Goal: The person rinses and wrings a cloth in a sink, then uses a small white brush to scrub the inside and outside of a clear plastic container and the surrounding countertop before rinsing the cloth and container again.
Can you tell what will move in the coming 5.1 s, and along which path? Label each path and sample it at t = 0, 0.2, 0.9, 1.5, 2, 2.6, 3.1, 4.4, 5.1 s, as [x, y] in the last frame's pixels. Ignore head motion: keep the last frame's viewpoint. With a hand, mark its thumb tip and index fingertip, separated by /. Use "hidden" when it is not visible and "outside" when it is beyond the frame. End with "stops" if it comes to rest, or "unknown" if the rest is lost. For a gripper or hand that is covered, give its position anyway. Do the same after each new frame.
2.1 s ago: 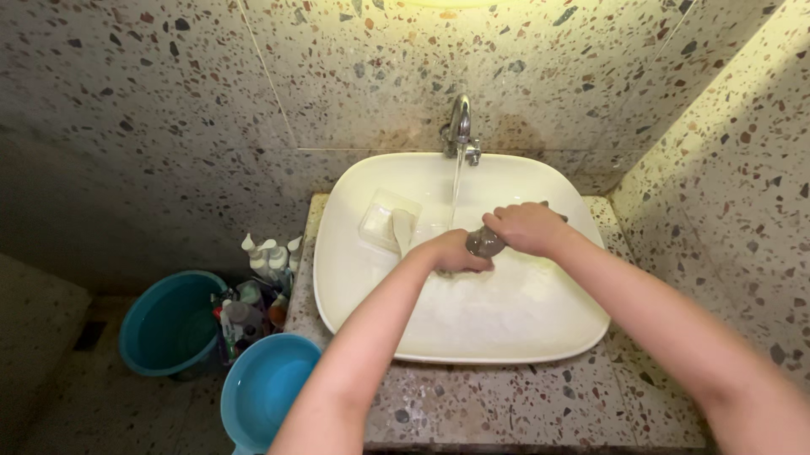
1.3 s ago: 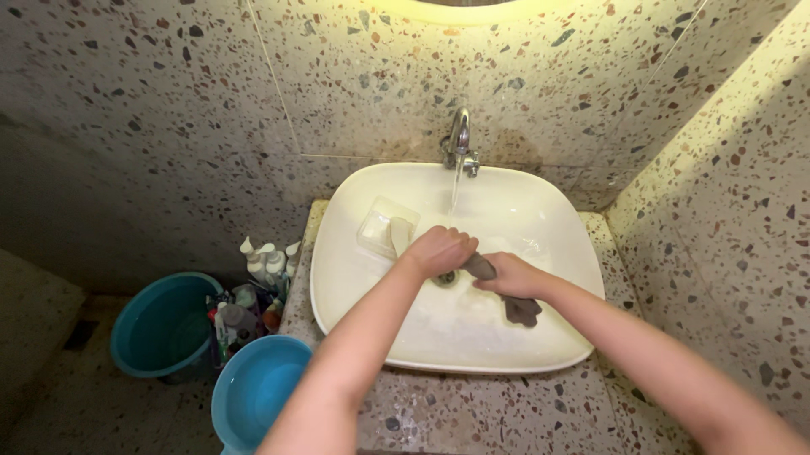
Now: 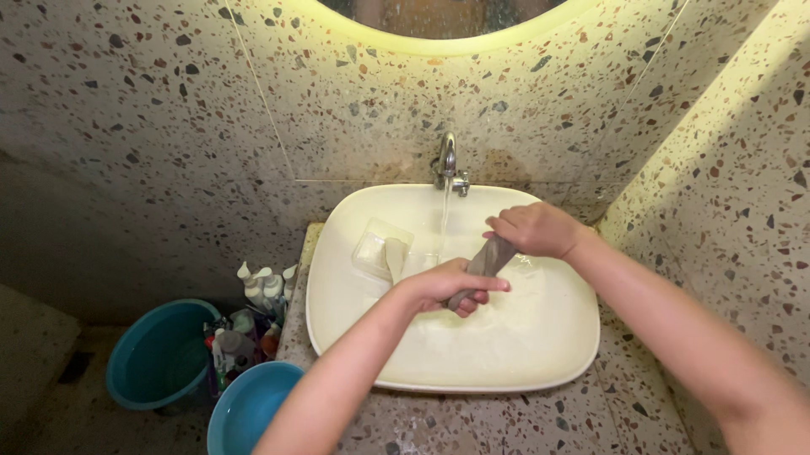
gray-brown cloth: [487, 262] [481, 255] [482, 272] [488, 283] [490, 267] [500, 238] [510, 259] [491, 276] [486, 294]
left hand: [501, 289]/[496, 293] [468, 279]/[460, 263] [466, 245]/[477, 233] [475, 297]/[478, 253] [484, 274]/[472, 253] [479, 223]/[553, 255] [516, 283]/[520, 284] [494, 259]/[492, 263] [479, 290]/[481, 278]
right hand: [491, 237]/[494, 225] [498, 260]/[499, 254] [465, 288]/[485, 297] [476, 298]/[474, 296] [489, 274]/[488, 273] [509, 206]/[540, 211] [533, 242]/[525, 237] [486, 294]/[500, 304] [485, 295]/[489, 311]

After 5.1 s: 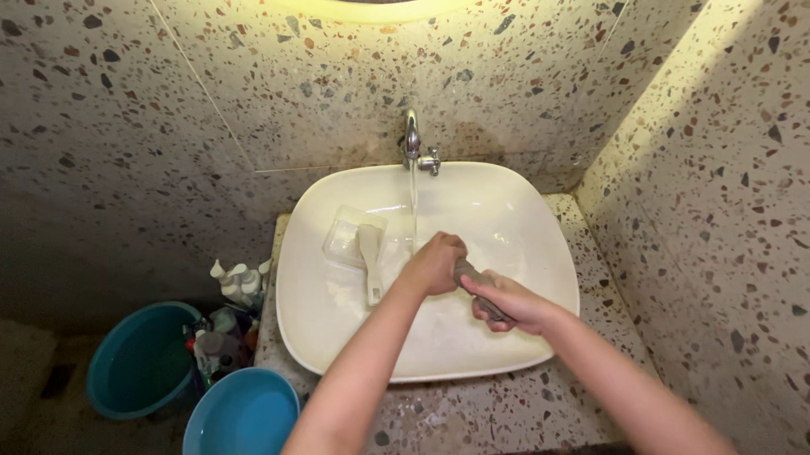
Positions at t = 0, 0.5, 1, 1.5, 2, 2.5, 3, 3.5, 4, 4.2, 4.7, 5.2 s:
gray-brown cloth: [471, 277] [479, 264] [483, 260] [473, 281] [465, 290] [478, 288] [645, 241] [723, 324] [764, 329] [726, 321] [681, 383] [590, 310]
left hand: [464, 272]/[465, 260] [476, 276]/[465, 270] [469, 279]/[461, 267] [451, 275]/[451, 268] [439, 302]/[446, 270] [445, 269]/[462, 251] [524, 286]/[526, 270] [755, 380]/[702, 304] [725, 297]/[711, 292] outside [610, 319]/[600, 301] [586, 331]/[567, 306]
right hand: [470, 279]/[475, 293] [495, 279]/[493, 249] [489, 263]/[499, 249] [463, 303]/[480, 308] [473, 308]/[477, 279] [521, 280]/[525, 272] [790, 215]/outside [761, 295]/[793, 267] outside [712, 339]/[704, 326] [628, 358]/[625, 345] [532, 286]/[533, 272]

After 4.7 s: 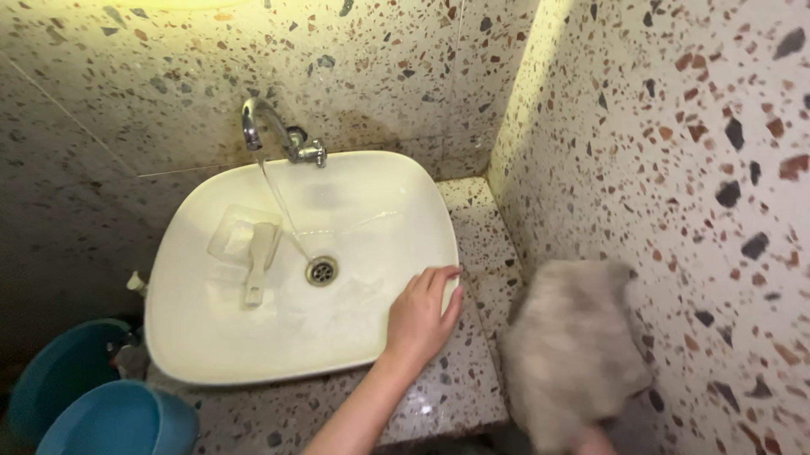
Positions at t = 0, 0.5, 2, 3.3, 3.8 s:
gray-brown cloth: [576, 348] [500, 284] [508, 306] [489, 367] [520, 361]
left hand: [468, 290]/[463, 273] [473, 306]/[457, 283] [453, 291]/[446, 281] [466, 294]/[456, 276] [465, 295]/[455, 277]
right hand: [528, 329]/[527, 317] [446, 269]/[448, 255] [487, 294]/[501, 265] [434, 380]/[439, 356] [504, 356]/[518, 331]

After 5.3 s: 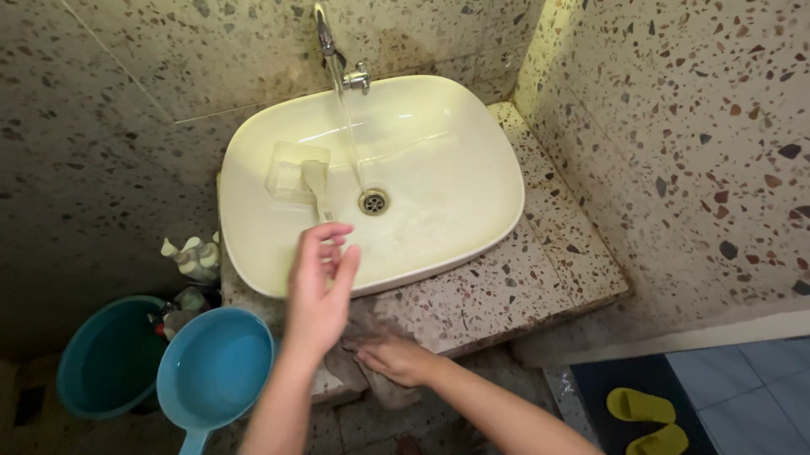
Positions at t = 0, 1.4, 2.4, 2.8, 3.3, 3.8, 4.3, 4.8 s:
gray-brown cloth: [373, 348] [336, 346] [336, 346] [336, 346] [326, 329] [457, 292] [457, 278] [447, 263]
blue plastic water dipper: [216, 369] [234, 357] [411, 284] [547, 239] [457, 253] [392, 223] [397, 224] [393, 210]
left hand: [356, 251]/[347, 230] [233, 411]/[246, 422] [402, 386]/[399, 378] [530, 320]/[510, 331] [442, 343]/[424, 362] [378, 323]/[369, 349] [367, 321]/[348, 350] [374, 293]/[356, 326]
right hand: [361, 357]/[348, 346] [280, 364]/[304, 337] [467, 318]/[463, 274] [625, 289]/[596, 290] [369, 366]/[354, 360] [418, 265]/[377, 273] [440, 238]/[397, 235] [439, 241]/[417, 232]

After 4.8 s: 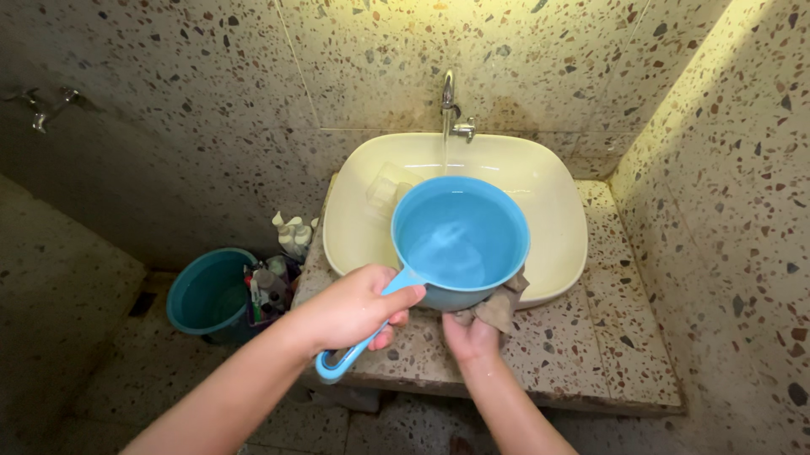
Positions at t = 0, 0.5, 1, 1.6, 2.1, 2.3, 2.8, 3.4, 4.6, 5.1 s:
gray-brown cloth: [494, 307] [457, 324] [380, 331] [423, 363] [424, 367] [429, 353] [524, 180] [516, 222] stops
blue plastic water dipper: [459, 239] [475, 238] [555, 274] [648, 317] [644, 321] [656, 323] [678, 308] stops
clear plastic container: [391, 187] [391, 187] [391, 187] [391, 187] [391, 187] [391, 187] [391, 187] [391, 187] [391, 187] [410, 181]
left hand: [422, 292]/[400, 312] [440, 297]/[422, 314] [520, 328]/[497, 339] [646, 364]/[623, 375] [651, 363]/[640, 373] [670, 358]/[639, 354] [382, 216]/[389, 209] [378, 219]/[373, 203] [485, 211]/[474, 203] [413, 182]/[419, 174]
right hand: [492, 283]/[476, 269] [457, 296]/[433, 286] [408, 353]/[398, 353] [482, 364]/[475, 361] [537, 332]/[539, 325] [543, 321]/[545, 311] [530, 192]/[536, 167] [472, 179]/[467, 183] [486, 128]/[489, 145] [455, 217]/[473, 229]

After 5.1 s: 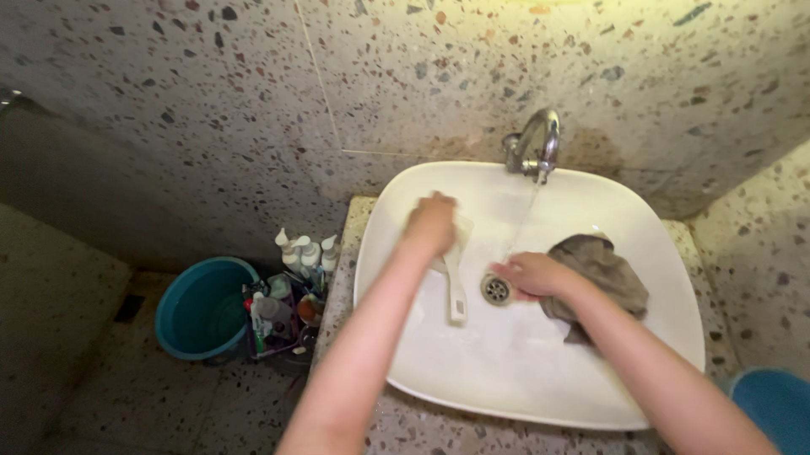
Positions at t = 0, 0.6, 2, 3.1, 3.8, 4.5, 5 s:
clear plastic container: [449, 238] [424, 241] outside outside stops
small white scrub brush: [454, 281] [447, 272] outside outside [444, 435] [489, 447] outside
left hand: [447, 227]/[454, 213] [454, 274]/[410, 210] outside/[337, 383] outside/[283, 415] outside/[264, 413] outside/[253, 419] outside/[267, 417]
right hand: [494, 269]/[514, 283] [455, 272]/[458, 263] [556, 448]/[537, 409] outside/[505, 443] [468, 440]/[447, 412] [503, 447]/[501, 414] outside/[512, 437]

